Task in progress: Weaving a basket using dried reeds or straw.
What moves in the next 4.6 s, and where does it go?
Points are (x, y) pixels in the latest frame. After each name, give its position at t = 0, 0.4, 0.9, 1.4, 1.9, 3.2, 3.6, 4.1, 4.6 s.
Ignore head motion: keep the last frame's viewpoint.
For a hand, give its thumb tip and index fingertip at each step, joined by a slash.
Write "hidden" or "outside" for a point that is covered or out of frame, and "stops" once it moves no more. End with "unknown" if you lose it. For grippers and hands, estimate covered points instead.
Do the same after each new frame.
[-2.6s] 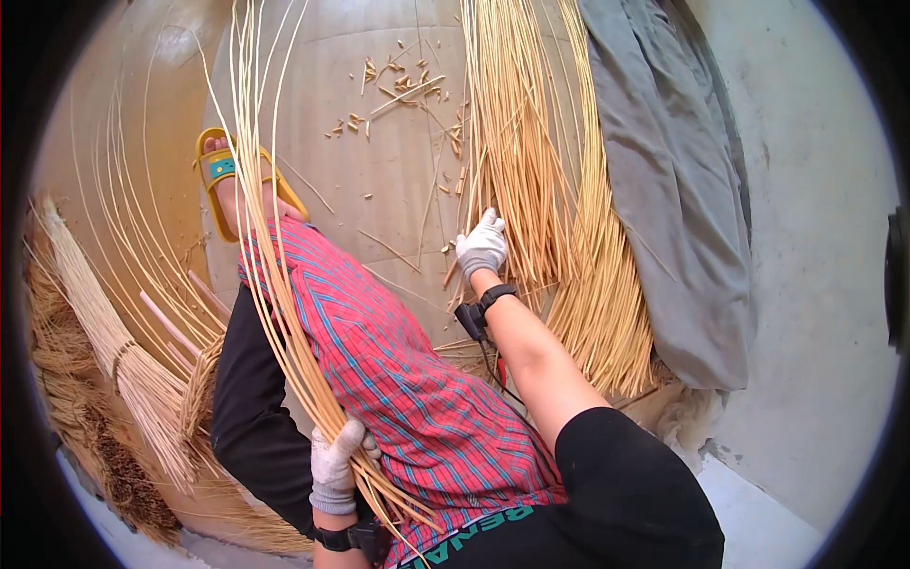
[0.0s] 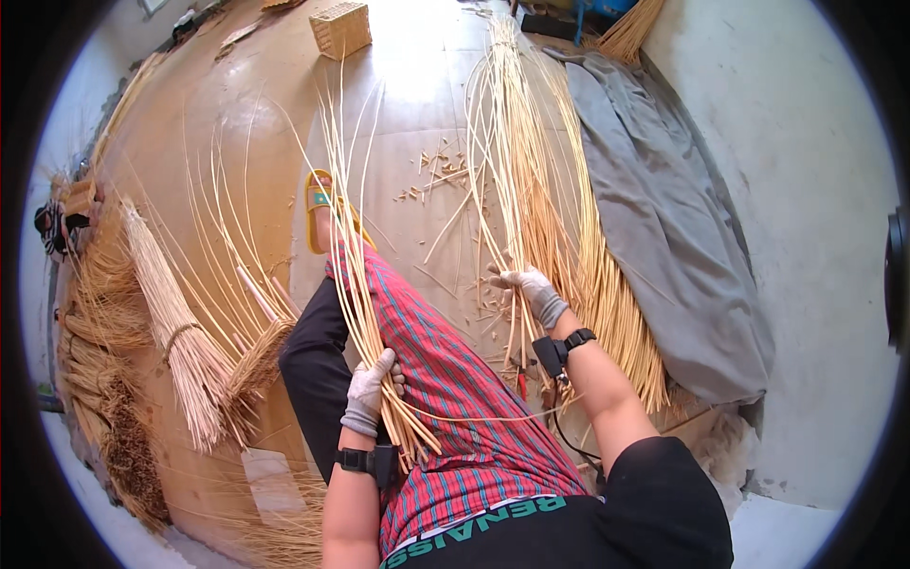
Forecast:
bundle of long dried reeds: (358, 306) (355, 301) (357, 309) (334, 321) (292, 316) (320, 275) (316, 275) (313, 299) (341, 304)
small handful of dried reeds: (509, 228) (508, 221) (514, 232) (391, 272) hidden hidden hidden hidden hidden
few thin reed strands: (458, 213) (458, 213) (458, 213) (458, 213) (458, 213) (460, 185) (479, 159) hidden hidden
left hand: (388, 352)/(390, 362) (388, 355)/(389, 365) (390, 353)/(392, 362) (362, 371)/(367, 357) (331, 361)/(330, 313) (360, 335)/(362, 333) (357, 339)/(358, 338) (350, 365)/(353, 334) (371, 355)/(373, 346)
right hand: (504, 272)/(503, 257) (513, 245)/(496, 248) (528, 263)/(509, 263) (384, 355)/(362, 321) (357, 385)/(351, 367) (439, 255)/(453, 252) (477, 232)/(471, 235) (388, 404)/(377, 403) (512, 289)/(514, 279)

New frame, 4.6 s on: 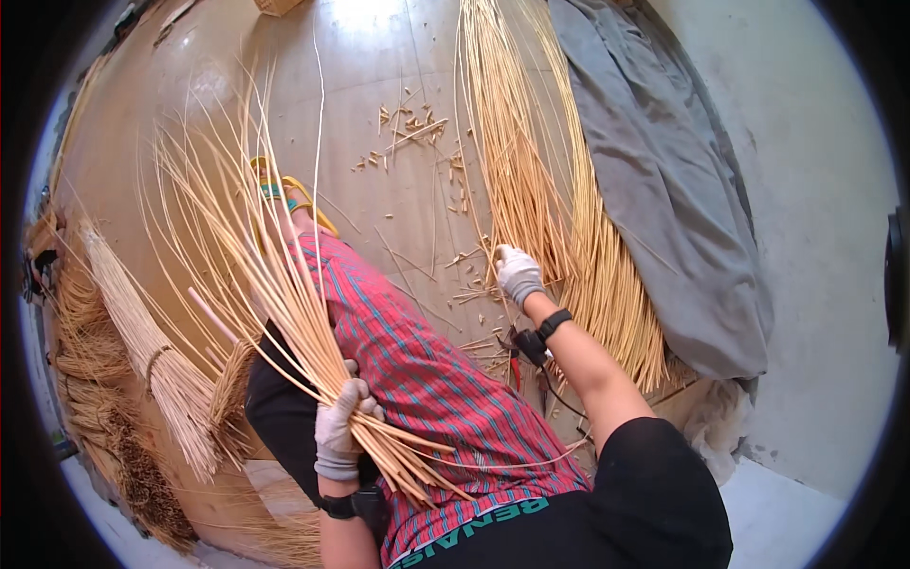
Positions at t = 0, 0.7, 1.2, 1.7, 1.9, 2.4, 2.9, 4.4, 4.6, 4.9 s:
bundle of long dried reeds: (301, 327) (298, 315) (298, 319) (304, 320) (299, 318) (302, 317) (297, 319) (289, 328) (289, 325) (300, 308)
handful of dried reeds: hidden hidden hidden (483, 174) (481, 177) (497, 181) (490, 176) (464, 179) (473, 176) (508, 155)
left hand: (346, 384)/(347, 367) (351, 368)/(356, 369) (351, 374)/(351, 373) (352, 373)/(352, 369) (348, 370)/(354, 369) (349, 369)/(355, 371) (348, 371)/(356, 375) (355, 365)/(354, 365) (357, 361)/(358, 365) (354, 354)/(357, 362)
right hand: (500, 263)/(501, 250) (504, 241)/(505, 237) (499, 233)/(507, 226) (482, 244)/(486, 233) (488, 235)/(500, 222) (507, 230)/(523, 215) (496, 241)/(511, 218) (490, 236)/(500, 228) (504, 233)/(514, 226) (524, 238)/(543, 207)

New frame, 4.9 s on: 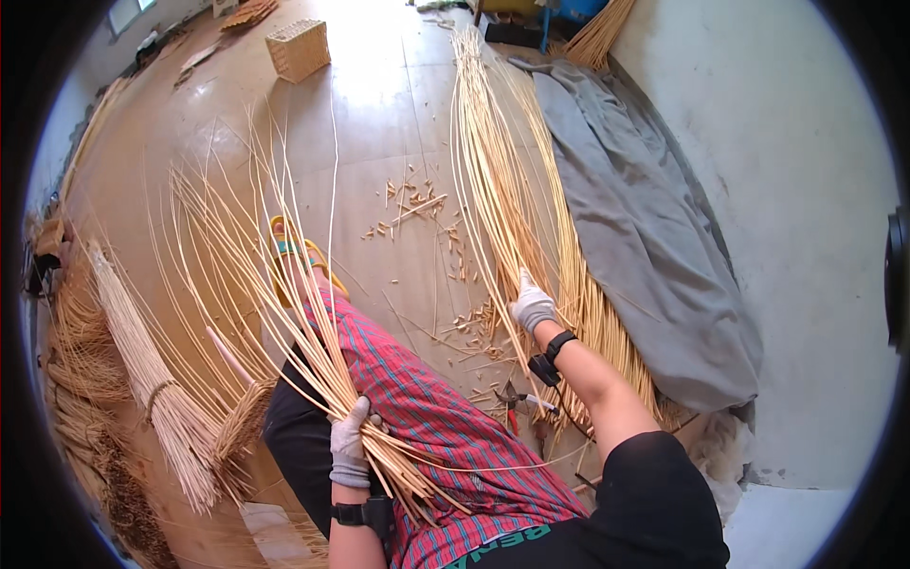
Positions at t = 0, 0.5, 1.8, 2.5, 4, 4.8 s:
bundle of long dried reeds: (316, 356) (315, 364) (331, 383) (306, 391) (317, 345) (315, 340)
handful of dried reeds: (498, 228) (504, 224) (513, 262) (331, 439) hidden hidden
left hand: (364, 398)/(365, 406) (365, 403)/(365, 404) (364, 400)/(365, 393) (360, 413)/(365, 394) (341, 412)/(355, 413) (338, 414)/(354, 413)
right hand: (514, 302)/(530, 272) (517, 301)/(520, 300) (527, 315)/(513, 319) outside (500, 309)/(504, 291) (493, 297)/(501, 287)

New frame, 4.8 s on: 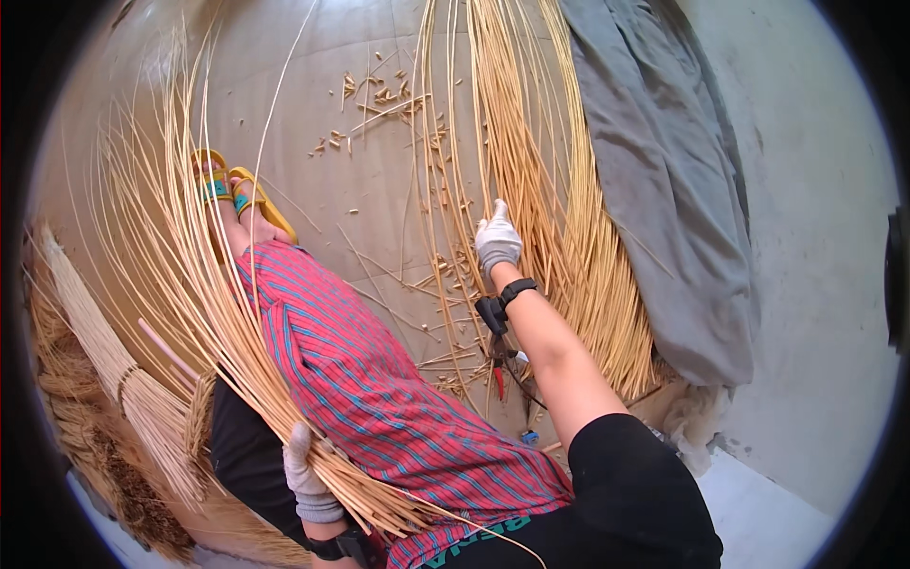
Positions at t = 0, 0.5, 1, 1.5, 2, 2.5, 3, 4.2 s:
bundle of long dried reeds: (242, 356) (247, 373) (254, 515) outside outside outside (251, 473) (259, 398)
pair of long reeds: (483, 156) (495, 164) (344, 410) (232, 550) (232, 544) (202, 517) (197, 468) hidden
left hand: (294, 427)/(313, 418) (297, 419)/(311, 413) (294, 470)/(231, 463) (168, 530)/(204, 531) (183, 515)/(182, 503) (231, 532)/(239, 519) (286, 462)/(276, 430) (315, 400)/(290, 375)
right hand: (485, 223)/(497, 210) (494, 226)/(484, 216) (393, 509)/(356, 470) (364, 567)/(342, 556) (379, 559)/(375, 551) (365, 546)/(367, 535) (346, 540)/(310, 522) (342, 449)/(341, 398)

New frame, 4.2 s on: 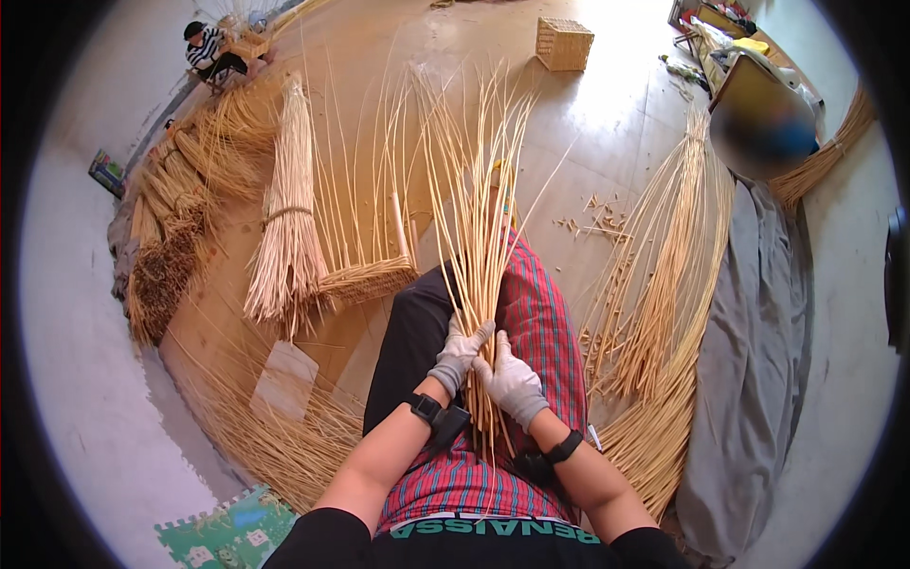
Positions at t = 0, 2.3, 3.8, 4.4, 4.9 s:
bundle of long dried reeds: (478, 284) (480, 315) (480, 315) (480, 315) (477, 296)
pair of long reeds: hidden (546, 333) (590, 360) (475, 237) hidden
left hand: (492, 322)/(468, 309) (457, 424)/(453, 431) (521, 429)/(522, 434) (460, 315)/(468, 330) (481, 362)/(461, 329)
right hand: (478, 362)/(502, 337) (602, 262)/(591, 279) (626, 314)/(612, 306) (522, 260)/(530, 248) (498, 302)/(525, 274)

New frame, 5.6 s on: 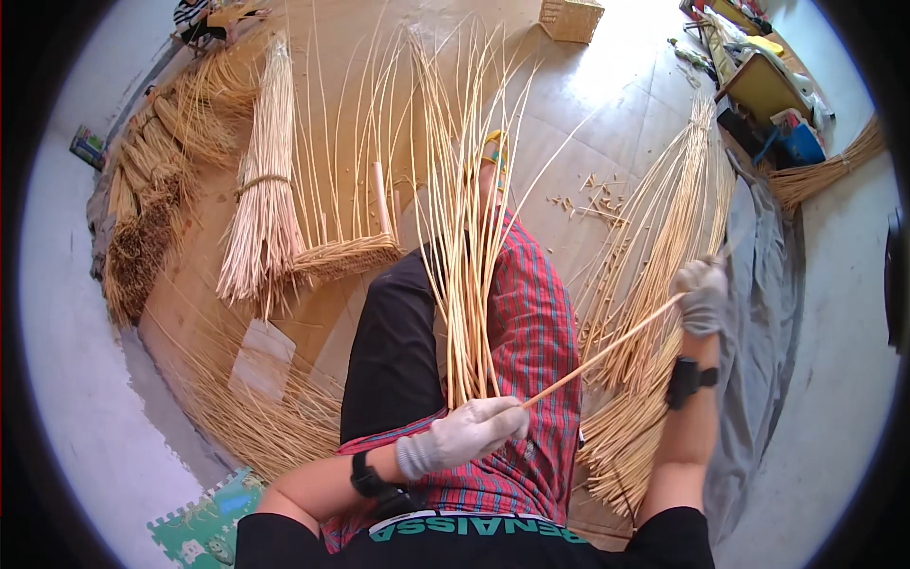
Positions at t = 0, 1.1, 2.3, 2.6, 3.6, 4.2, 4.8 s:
bundle of long dried reeds: (466, 292) (470, 266) (471, 280) (474, 263) (522, 100) (503, 422) (514, 392)
left hand: (523, 410)/(522, 433) (478, 379)/(460, 326) (474, 386)/(479, 394) (474, 327)/(457, 304) (432, 313)/(415, 195) (328, 432)/(360, 418) (370, 414)/(388, 378)
right hand: (715, 253)/(707, 261) (502, 239)/(516, 242) (742, 243)/(729, 238) (497, 262)/(500, 261) (434, 158)/(488, 96) (516, 368)/(502, 322) (564, 208)/(582, 163)

